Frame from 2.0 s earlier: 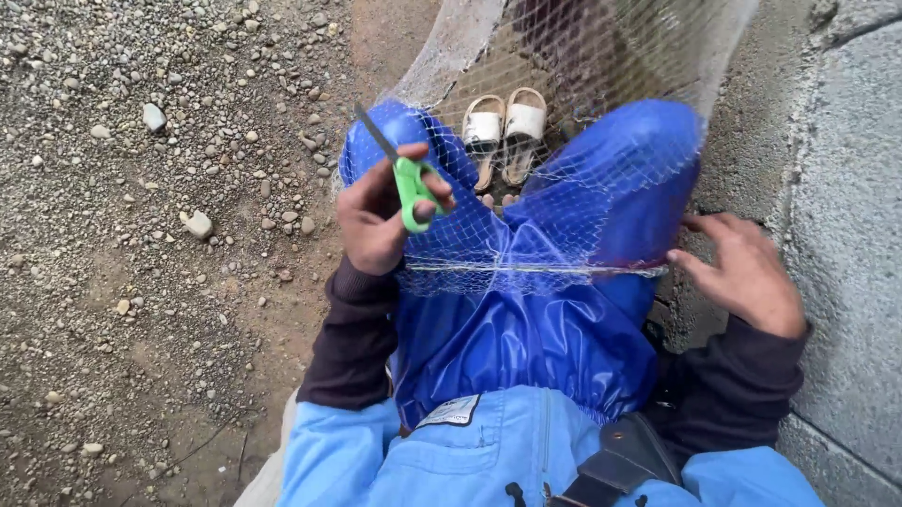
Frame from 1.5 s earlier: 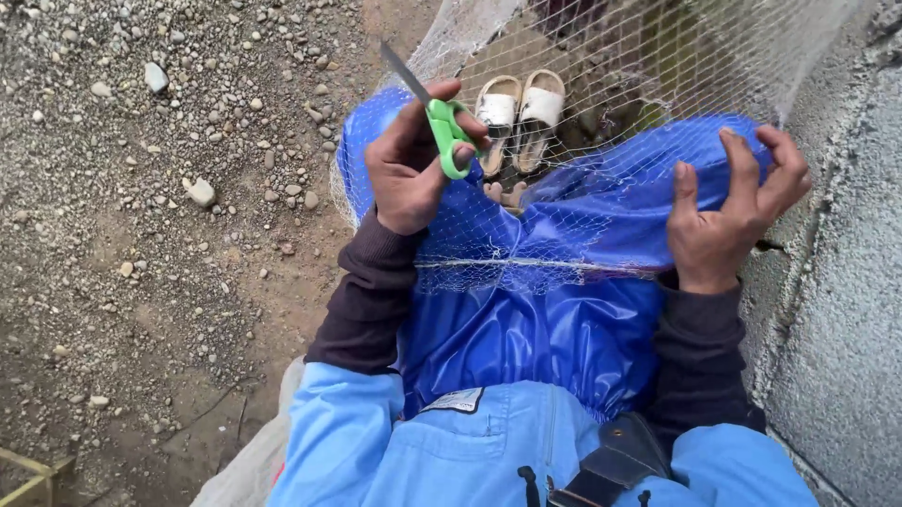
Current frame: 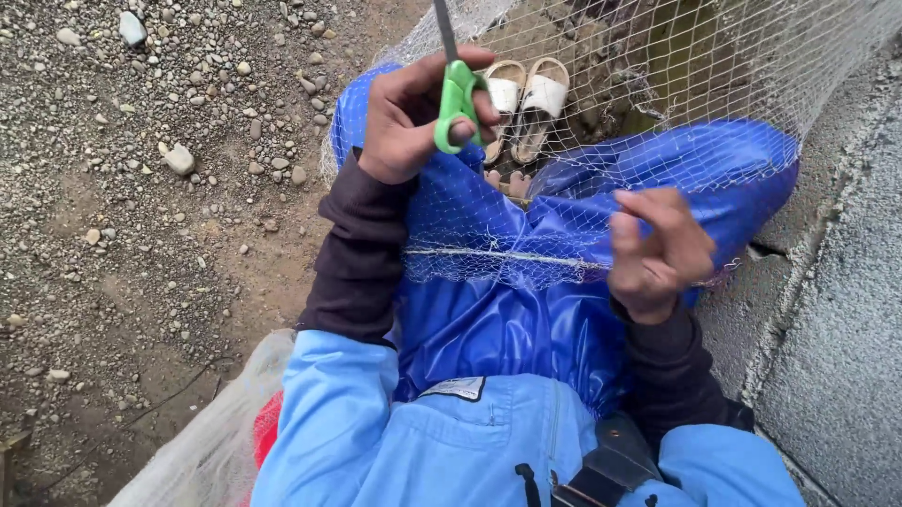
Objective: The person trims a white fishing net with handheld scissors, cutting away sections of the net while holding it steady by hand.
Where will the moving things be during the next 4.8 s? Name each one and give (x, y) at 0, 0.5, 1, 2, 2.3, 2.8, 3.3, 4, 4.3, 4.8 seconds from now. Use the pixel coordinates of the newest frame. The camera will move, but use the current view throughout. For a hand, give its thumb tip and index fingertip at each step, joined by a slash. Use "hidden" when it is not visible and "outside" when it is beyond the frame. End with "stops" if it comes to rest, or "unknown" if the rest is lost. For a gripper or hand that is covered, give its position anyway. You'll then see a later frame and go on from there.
green-handled scissors: (457, 76) (424, 94) (419, 97) (450, 120) (453, 113) (462, 110) (468, 110) (472, 103) (477, 98) (467, 79)
white fishing net: (575, 124) (579, 121) (560, 113) (557, 108) (554, 108) (557, 115) (558, 112) (564, 113) stops
left hand: (476, 132)/(486, 52) (438, 151)/(451, 78) (434, 156)/(446, 81) (455, 170)/(466, 95) (427, 141)/(462, 91) (429, 140)/(473, 92) (433, 138)/(474, 95) (446, 107)/(456, 78) (442, 93)/(454, 74) (416, 92)/(437, 77)
right hand: (621, 213)/(621, 199) (584, 100)/(578, 70) (554, 94)/(552, 71) (548, 91)/(555, 49) (538, 91)/(547, 39) (546, 75)/(545, 53) (547, 77)/(548, 59) (544, 73)/(549, 56) (555, 81)/(558, 66) (553, 100)/(565, 61)

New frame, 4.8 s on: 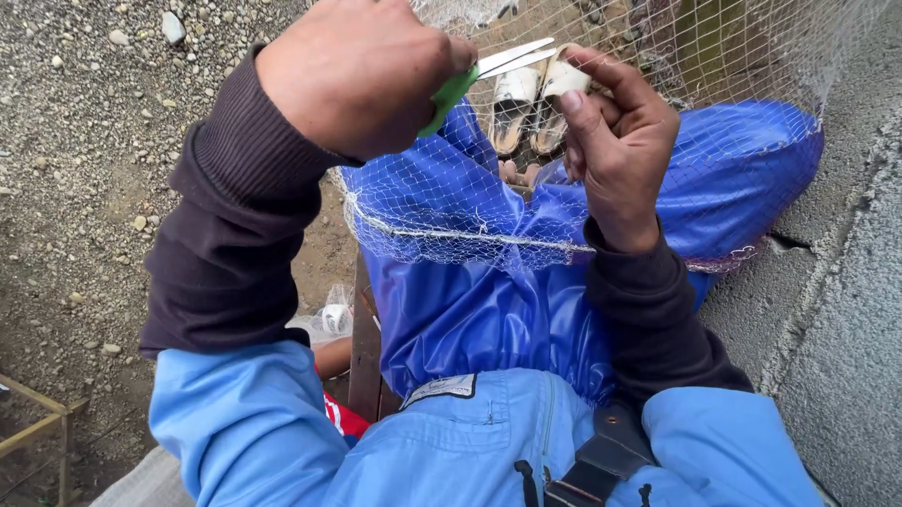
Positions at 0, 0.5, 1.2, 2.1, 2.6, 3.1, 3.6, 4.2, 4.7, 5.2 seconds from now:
green-handled scissors: (472, 75) (493, 83) (520, 79) (509, 86) (506, 82) (496, 78) (501, 90) (513, 112) (521, 115) (527, 110)
left hand: (418, 88)/(441, 73) (448, 81)/(436, 88) (494, 69)/(472, 75) (478, 80)/(472, 68) (466, 80)/(462, 72) (452, 81)/(465, 66) (468, 113)/(499, 87) (484, 145)/(505, 91) (492, 153)/(519, 91) (496, 151)/(527, 91)
right hand: (565, 97)/(578, 54) (571, 83)/(574, 61) (583, 75)/(586, 64) (576, 77)/(581, 62) (578, 72)/(582, 62) (573, 71)/(576, 63) (572, 58)/(575, 54) (573, 62)/(577, 60) stops

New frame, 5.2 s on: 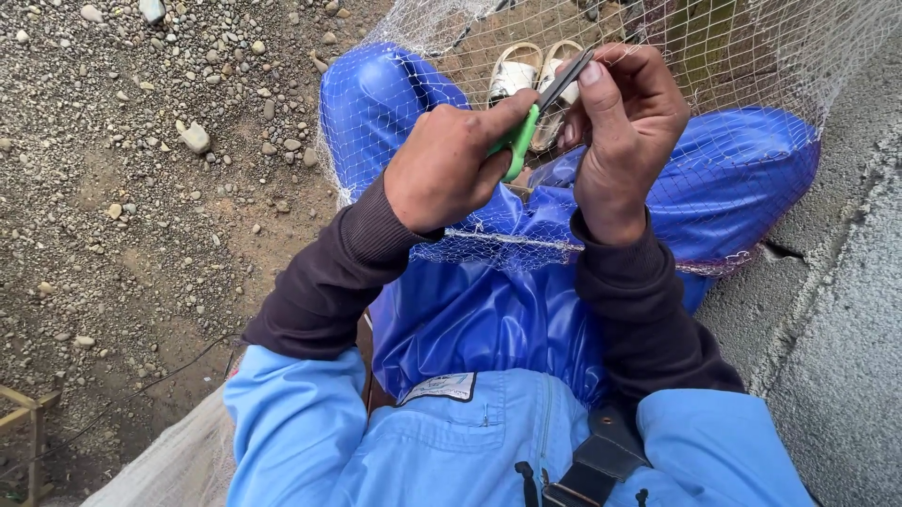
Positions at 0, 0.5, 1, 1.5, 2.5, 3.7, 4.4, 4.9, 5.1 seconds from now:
green-handled scissors: (534, 111) (534, 113) (504, 109) (515, 74) (521, 75) (521, 79) (515, 79) (531, 76) (532, 76)
white fishing net: (581, 110) (581, 110) (584, 113) (602, 113) (604, 114) (609, 116) (613, 115) stops
left hand: (501, 152)/(535, 93) (504, 154)/(538, 93) (476, 138)/(504, 89) (479, 65)/(472, 54) (485, 62)/(482, 55) (475, 74)/(478, 70) (470, 80)/(470, 72) (487, 71)/(481, 77) (486, 77)/(483, 79)
right hand: (589, 70)/(593, 65) (588, 72)/(593, 66) (593, 72)/(594, 67) (591, 73)/(598, 61) (594, 73)/(602, 60) (604, 71)/(603, 57) (606, 73)/(602, 56) stops

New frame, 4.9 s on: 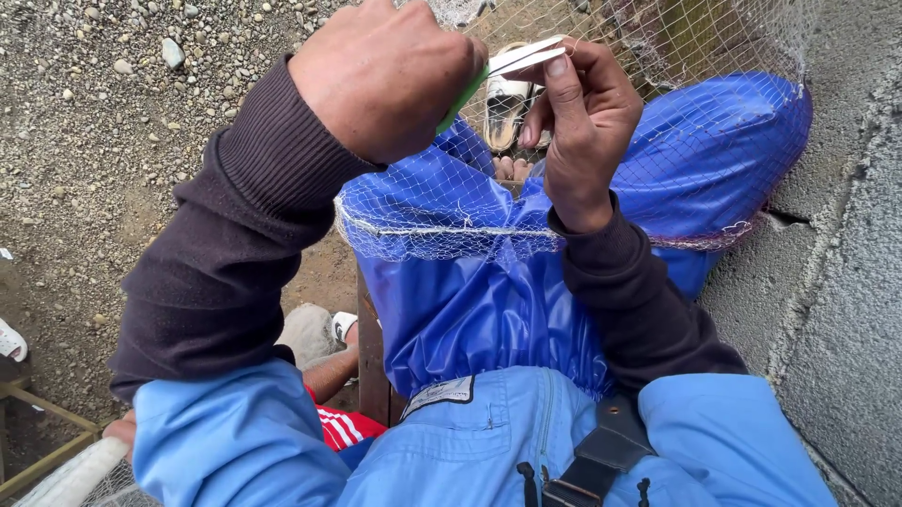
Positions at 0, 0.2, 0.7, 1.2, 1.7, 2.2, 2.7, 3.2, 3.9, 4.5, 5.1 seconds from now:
green-handled scissors: (483, 72) (485, 72) (487, 75) (490, 79) (461, 91) (482, 89) (502, 79) (504, 75) (506, 77) (491, 108) (532, 118)
white fishing net: (571, 101) (572, 102) (572, 103) (576, 104) (580, 108) (579, 109) (586, 110) (586, 109) (587, 111) (578, 107) (569, 107)
left hand: (439, 73)/(435, 79) (439, 79)/(438, 81) (445, 79)/(446, 82) (452, 82)/(447, 84) (406, 106)/(428, 96) (442, 95)/(432, 96) (460, 77)/(458, 68) (469, 60)/(462, 68) (466, 64)/(461, 68) (443, 142)/(473, 127) (509, 159)/(540, 98)
right hand: (559, 63)/(550, 52) (557, 66)/(548, 59) (556, 68)/(547, 60) (554, 71)/(549, 58) (552, 121)/(547, 84) (588, 71)/(574, 44) (575, 80)/(569, 59) (577, 79)/(571, 61) (575, 82)/(573, 65) (554, 119)/(569, 101) (617, 80)/(626, 68)

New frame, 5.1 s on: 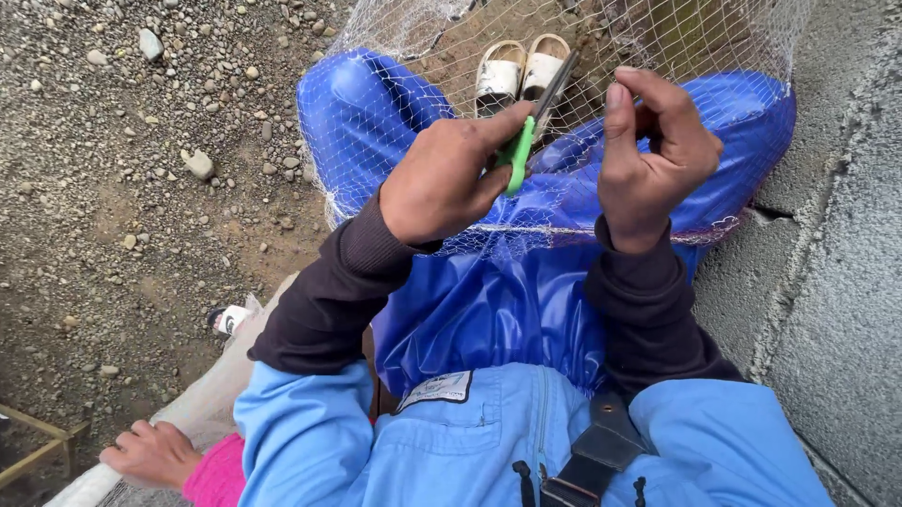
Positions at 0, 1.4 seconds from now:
green-handled scissors: (530, 124) (542, 108)
left hand: (507, 165)/(538, 104) (516, 143)/(543, 94)

